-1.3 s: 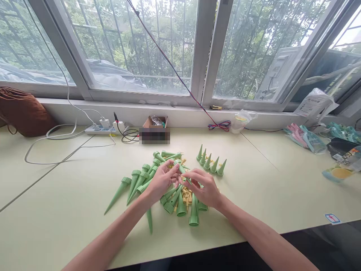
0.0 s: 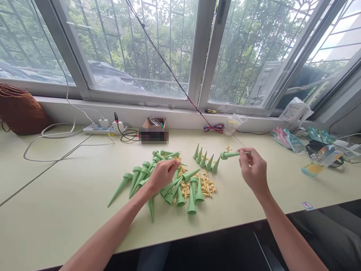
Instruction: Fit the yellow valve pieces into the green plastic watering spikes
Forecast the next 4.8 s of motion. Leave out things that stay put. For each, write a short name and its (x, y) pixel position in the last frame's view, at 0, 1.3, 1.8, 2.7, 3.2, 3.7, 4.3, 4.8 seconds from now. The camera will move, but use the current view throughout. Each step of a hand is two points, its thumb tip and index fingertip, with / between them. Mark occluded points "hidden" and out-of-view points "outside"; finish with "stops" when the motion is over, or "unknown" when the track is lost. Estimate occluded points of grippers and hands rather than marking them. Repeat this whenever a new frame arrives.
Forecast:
green watering spike with yellow valve: (229, 155) hidden (221, 164) stops
green watering spike: hidden (178, 160) (175, 159) (171, 149) (170, 129) (171, 131) stops
left hand: (179, 163)/(176, 172) (178, 165)/(170, 175) (177, 169)/(185, 167) (165, 149)/(169, 159) (175, 119)/(174, 123) (175, 121)/(177, 127) (176, 121)/(178, 128) (177, 121)/(180, 129)
right hand: (241, 153)/(238, 154) (219, 160)/(217, 159) (181, 161)/(184, 164) (176, 159)/(180, 165) (178, 153)/(178, 155) (180, 160)/(178, 163) (178, 161)/(178, 162) (178, 163)/(178, 161)

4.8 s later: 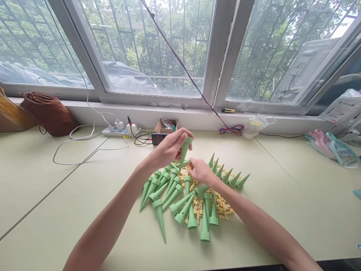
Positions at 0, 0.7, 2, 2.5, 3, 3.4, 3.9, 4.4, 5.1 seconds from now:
green watering spike: (184, 150) (188, 149) (197, 158) (200, 159) (201, 160) (202, 162) (196, 155) stops
yellow valve piece: (189, 172) (202, 153) (204, 152) (205, 153) (206, 154) (207, 154) (202, 148) stops
left hand: (191, 134)/(194, 141) (193, 134)/(192, 138) (202, 154)/(197, 155) (204, 156)/(199, 159) (206, 157)/(199, 162) (208, 158)/(200, 160) (198, 147)/(194, 149) (201, 150)/(198, 153) (201, 151)/(198, 153)
right hand: (191, 171)/(190, 169) (203, 149)/(205, 150) (205, 153)/(202, 152) (208, 154)/(204, 155) (209, 153)/(207, 157) (208, 152)/(208, 158) (203, 151)/(202, 149) (205, 145)/(208, 157) (205, 149)/(203, 147)

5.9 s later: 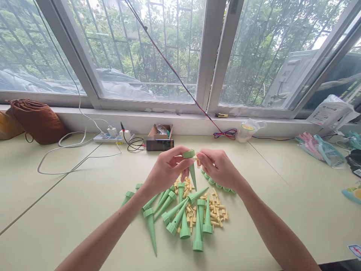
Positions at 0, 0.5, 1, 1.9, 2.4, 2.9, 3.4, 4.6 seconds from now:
left hand: (194, 160)/(192, 162) (195, 161)/(193, 162) (193, 155)/(189, 160) (199, 168)/(196, 165) (196, 162)/(191, 160) (193, 158)/(186, 160) (198, 163)/(193, 161) (195, 161)/(193, 159)
right hand: (197, 155)/(202, 168) (197, 153)/(202, 167) (196, 162)/(196, 158) (196, 150)/(207, 164) (197, 156)/(196, 157) (197, 160)/(196, 162) (200, 157)/(207, 168) (199, 151)/(204, 166)

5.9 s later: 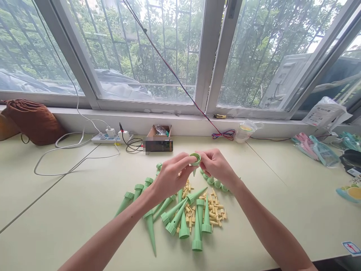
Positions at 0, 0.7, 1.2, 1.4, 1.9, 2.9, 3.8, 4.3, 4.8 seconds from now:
green watering spike: (195, 163) (191, 164) (192, 161) (191, 162) (192, 168) (189, 169) (180, 153) (178, 150) (183, 163)
yellow valve piece: hidden (194, 156) (195, 155) (194, 155) (196, 159) (193, 160) (184, 145) (182, 143) (187, 157)
left hand: (194, 166)/(197, 166) (192, 157)/(189, 159) (193, 159)/(191, 158) (193, 159)/(192, 157) (193, 161)/(192, 156) (193, 160)/(193, 157) (182, 147)/(179, 145) (180, 144)/(175, 145) (186, 159)/(180, 158)
right hand: (195, 150)/(205, 168) (196, 154)/(201, 166) (195, 150)/(199, 166) (196, 151)/(200, 167) (189, 163)/(198, 172) (191, 164)/(188, 163) (196, 153)/(194, 149) (188, 180)/(186, 181) (191, 176)/(187, 179)

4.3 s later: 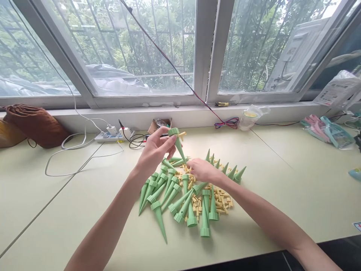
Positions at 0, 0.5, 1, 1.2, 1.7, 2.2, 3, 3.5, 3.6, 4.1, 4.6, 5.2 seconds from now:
green watering spike: (178, 143) (184, 156) (174, 169) (175, 170) (172, 168) (173, 169) (174, 169) stops
yellow valve piece: (182, 135) (188, 149) (177, 163) (178, 164) (179, 167) (179, 165) (181, 168) stops
small yellow valve piece: hidden hidden (187, 158) (186, 161) (184, 163) (184, 162) (183, 166) stops
left hand: (179, 136)/(174, 137) (187, 151)/(181, 151) (176, 164)/(172, 164) (176, 166)/(172, 166) (179, 171)/(173, 165) (179, 171)/(174, 166) (181, 174)/(177, 168) stops
right hand: (192, 171)/(190, 173) (194, 168)/(191, 171) (188, 159)/(190, 162) (185, 160)/(189, 162) (183, 168)/(186, 168) (187, 164)/(182, 166) (184, 169)/(182, 167) (184, 169)/(184, 170) (183, 169)/(185, 171) (184, 171)/(185, 173) (183, 169)/(187, 176) (183, 169)/(189, 176)

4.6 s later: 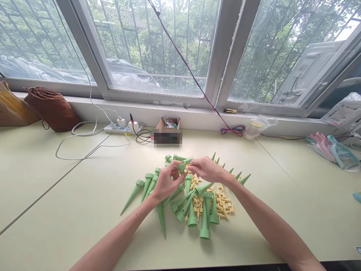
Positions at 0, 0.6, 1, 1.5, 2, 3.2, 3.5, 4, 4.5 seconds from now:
right hand: (189, 168)/(191, 175) (189, 168)/(194, 175) (190, 171)/(193, 171) (188, 169)/(191, 169) (188, 165)/(191, 170) (186, 167)/(188, 168) (187, 163)/(191, 173) (188, 164)/(193, 173) (188, 166)/(191, 172)

